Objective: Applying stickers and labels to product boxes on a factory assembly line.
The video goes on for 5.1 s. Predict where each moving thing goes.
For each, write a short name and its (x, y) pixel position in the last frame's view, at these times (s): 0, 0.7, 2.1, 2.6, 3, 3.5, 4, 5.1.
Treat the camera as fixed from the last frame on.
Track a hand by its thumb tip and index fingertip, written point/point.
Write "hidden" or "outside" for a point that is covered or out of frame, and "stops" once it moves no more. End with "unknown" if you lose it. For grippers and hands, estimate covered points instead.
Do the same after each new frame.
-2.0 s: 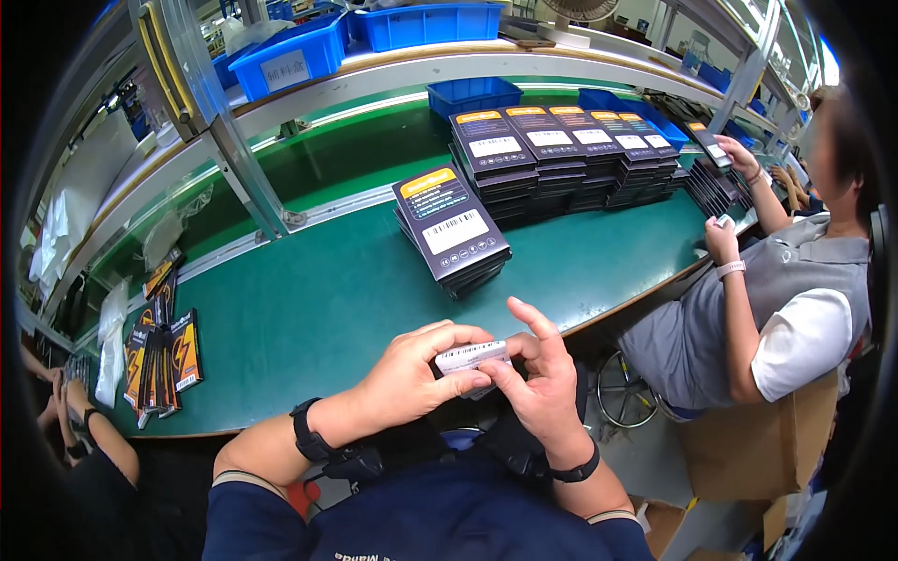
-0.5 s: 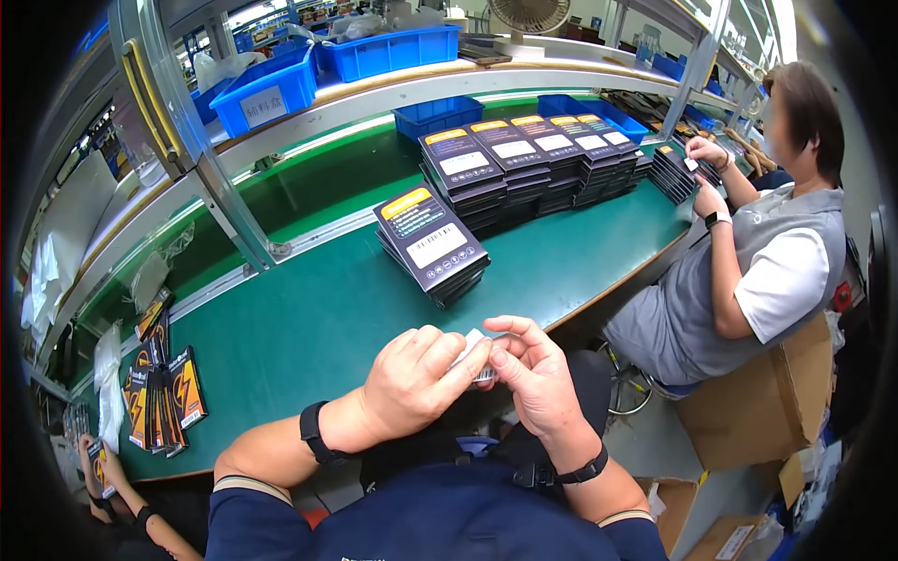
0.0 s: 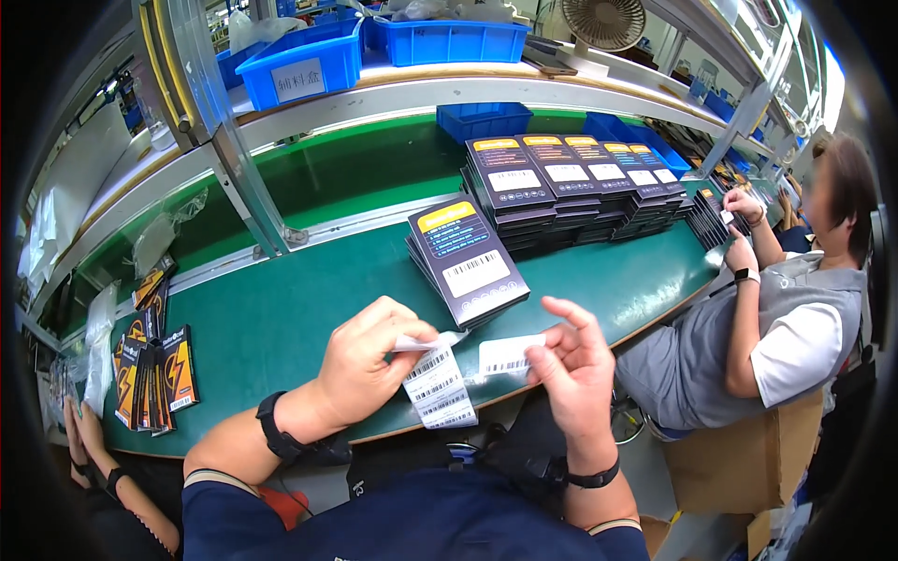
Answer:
white barcode label backing strip: (435, 381) (452, 385) (451, 390) (453, 391) (420, 439) (456, 436) (434, 452) (423, 405)
black and orange battery box: (467, 259) (467, 259) (467, 259) (469, 257) (461, 384) (482, 386) (468, 397) (358, 311)
white barcode sticker: (511, 355) (498, 320) (506, 321) (508, 313) (524, 406) (510, 355) (482, 362) (361, 273)
left hand: (424, 353)/(436, 336) (439, 372)/(456, 357) (445, 366)/(452, 361) (444, 370)/(454, 361) (430, 392)/(444, 380) (458, 426)/(478, 404) (440, 434)/(454, 409) (387, 410)/(418, 381)
right hand: (524, 350)/(545, 297) (519, 305)/(526, 253) (528, 295)/(536, 252) (521, 270)/(531, 294) (572, 363)/(547, 343) (510, 383)/(504, 327) (511, 396)/(492, 381) (443, 407)/(446, 359)

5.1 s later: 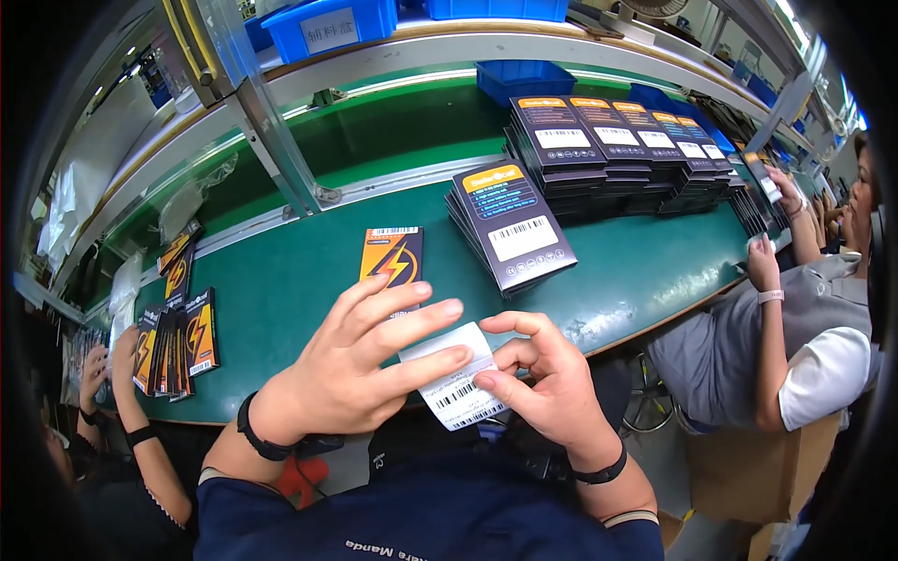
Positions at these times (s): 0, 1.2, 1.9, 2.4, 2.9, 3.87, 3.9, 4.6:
white barcode label backing strip: (456, 376) (496, 363) (498, 364) (476, 375) (478, 431) (441, 351) (441, 351) (484, 363)
black and orange battery box: (512, 224) (512, 224) (512, 224) (517, 318) (505, 362) (407, 262) stops
white barcode sticker: hidden (536, 284) (545, 278) (570, 350) (524, 308) (416, 227) stops
left hand: (416, 379)/(452, 348) (475, 339)/(490, 328) (477, 336)/(488, 331) (468, 337)/(481, 319) (485, 420)/(503, 398) (435, 326)/(433, 290) (435, 324)/(436, 286) (457, 338)/(473, 330)
right hand: (478, 379)/(484, 326) (561, 259)/(565, 261) (562, 256)/(580, 272) (606, 309)/(592, 327) (527, 351)/(525, 288) (467, 360)/(472, 307) (468, 361)/(473, 309) (579, 278)/(580, 276)

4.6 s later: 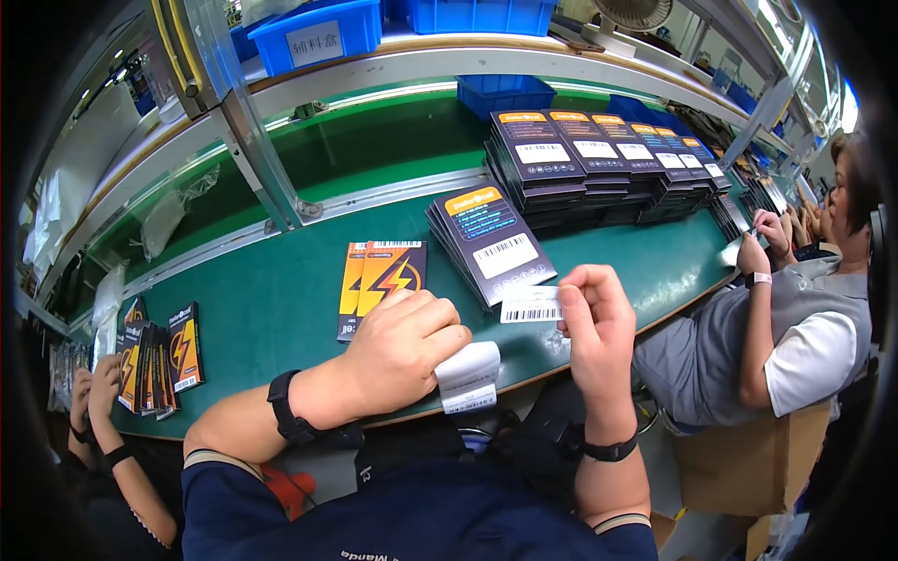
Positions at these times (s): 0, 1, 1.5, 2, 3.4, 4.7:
white barcode label backing strip: (469, 376) (486, 371) (490, 374) (482, 364) (407, 345) (485, 369)
black and orange battery box: (495, 243) (495, 243) (495, 243) (500, 265) (390, 267) (378, 284)
white barcode sticker: (532, 304) (524, 298) (529, 294) (548, 323) (399, 240) (398, 240)
left hand: (441, 351)/(457, 343) (463, 343)/(470, 339) (464, 345)/(472, 341) (461, 332)/(474, 319) (390, 296)/(381, 285) (461, 351)/(461, 341)
right hand: (560, 290)/(561, 288) (543, 275)/(546, 274) (546, 275)/(560, 251) (561, 263)/(546, 244) (524, 349)/(521, 364) (570, 283)/(571, 279)

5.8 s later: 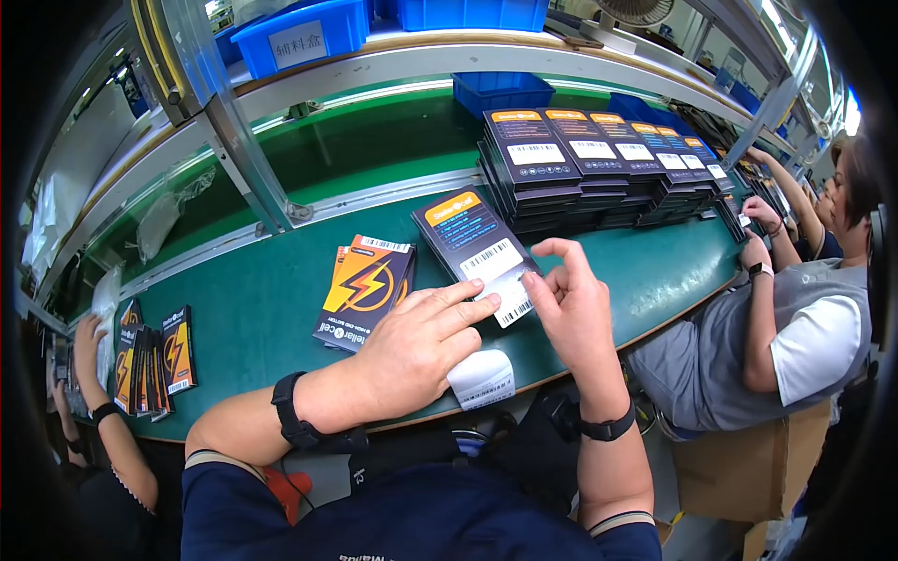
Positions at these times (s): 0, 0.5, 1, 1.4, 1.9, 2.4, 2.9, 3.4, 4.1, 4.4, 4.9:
white barcode label backing strip: (481, 379) (479, 381) (476, 425) (455, 451) (397, 340) (410, 357) (442, 389) (461, 390) (478, 378) stops
black and orange battery box: (477, 247) (496, 261) (505, 373) (482, 386) (364, 246) (372, 283) stops
white barcode sticker: (512, 297) (526, 313) (531, 313) (501, 328) (458, 295) (417, 262) (379, 233) stops
white barcode sticker: hidden hidden hidden hidden hidden hidden hidden (526, 323) (507, 291) stops
left hand: (467, 358)/(461, 350) (464, 356)/(461, 349) (485, 424)/(499, 400) (462, 432)/(477, 419) (380, 284)/(379, 273) (400, 316)/(381, 304) (437, 372)/(406, 366) (445, 381)/(428, 376) (450, 358)/(448, 351) stops
right hand: (529, 275)/(536, 272) (543, 280)/(543, 306) (529, 373)/(521, 289) (499, 377)/(478, 324) (547, 325)/(533, 366) (475, 359)/(478, 329) (462, 371)/(465, 349) (557, 288)/(558, 286) (524, 263)/(527, 263) (522, 265)/(526, 264) (521, 269)/(534, 273)

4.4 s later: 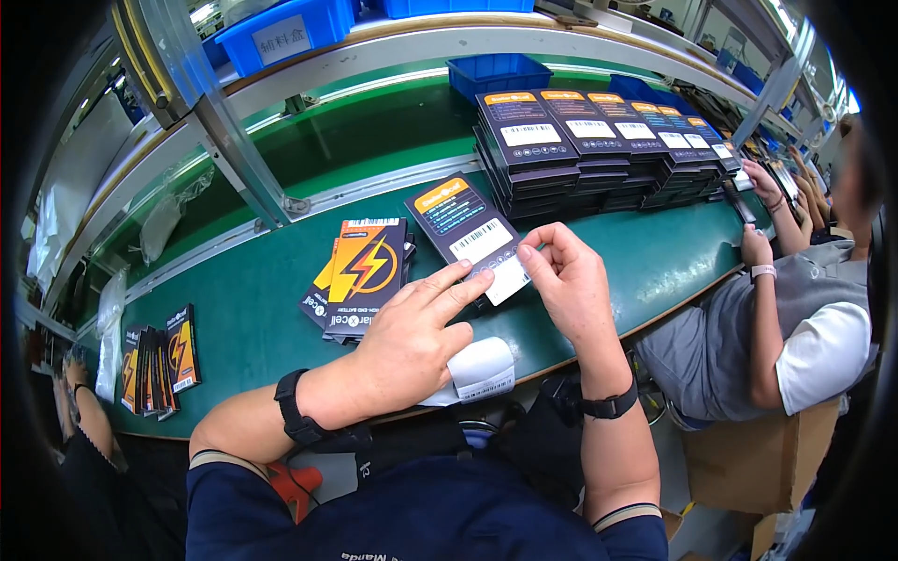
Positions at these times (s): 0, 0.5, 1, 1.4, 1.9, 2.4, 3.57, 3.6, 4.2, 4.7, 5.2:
white barcode label backing strip: (480, 370) (484, 367) (485, 383) (447, 395) (449, 449) (429, 446) (376, 342) (374, 342) (399, 371) (459, 402) (487, 386)
black and orange battery box: (467, 230) (467, 230) (489, 244) (481, 358) (479, 381) (457, 379) (360, 256) (361, 257) (362, 282) stops
white barcode sticker: (507, 278) (507, 280) (527, 299) (553, 380) (524, 317) (481, 307) (367, 221) stops
white barcode sticker: hidden hidden hidden hidden hidden hidden hidden hidden hidden (479, 387) (515, 288)
left hand: (444, 348)/(445, 346) (443, 346)/(444, 342) (471, 375)/(473, 365) (443, 357)/(464, 337) (459, 450)/(475, 431) (438, 432)/(453, 413) (359, 305)/(371, 285) (358, 305)/(369, 284) (380, 335)/(381, 311) (455, 399)/(439, 389) (463, 383)/(472, 367)
right hand: (521, 251)/(526, 249) (521, 255)/(535, 259) (531, 253)/(536, 256) (574, 296)/(522, 311) (517, 357)/(506, 295) (502, 349)/(477, 319) (389, 339)/(409, 277) (390, 341)/(410, 275) (430, 378)/(426, 316) (502, 372)/(503, 357) (533, 259)/(533, 260)

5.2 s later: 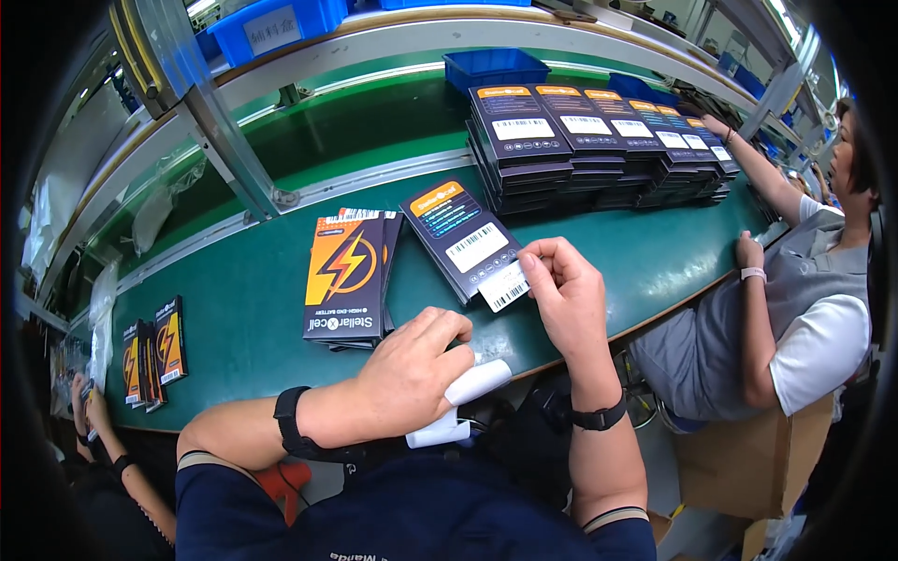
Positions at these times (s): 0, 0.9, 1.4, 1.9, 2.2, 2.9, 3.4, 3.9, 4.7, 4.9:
white barcode label backing strip: (473, 386) (479, 382) (486, 392) (465, 437) (452, 446) (376, 317) (355, 327) (420, 404) (462, 391) (464, 388)
black and orange battery box: (464, 237) (464, 237) (496, 263) (517, 377) (479, 374) (347, 240) (337, 240) (335, 274) stops
white barcode sticker: (504, 286) (503, 286) (536, 313) (552, 333) (501, 330) (354, 212) (345, 214) stops
white barcode sticker: hidden hidden hidden hidden hidden hidden hidden hidden (481, 372) (517, 296)
left hand: (448, 381)/(457, 365) (446, 372)/(457, 361) (474, 380)/(472, 369) (475, 418)/(499, 405) (453, 410)/(476, 403) (324, 256)/(339, 240) (319, 272)/(336, 256) (395, 386)/(403, 372) (448, 395)/(433, 390) (442, 387)/(435, 379)
right hand: (523, 257)/(523, 257) (517, 258)/(525, 255) (555, 269)/(554, 302) (526, 392)/(530, 308) (508, 372)/(489, 324) (428, 328)/(420, 282) (365, 323)/(387, 254) (428, 391)/(428, 330) (503, 354)/(504, 341) (540, 268)/(538, 268)

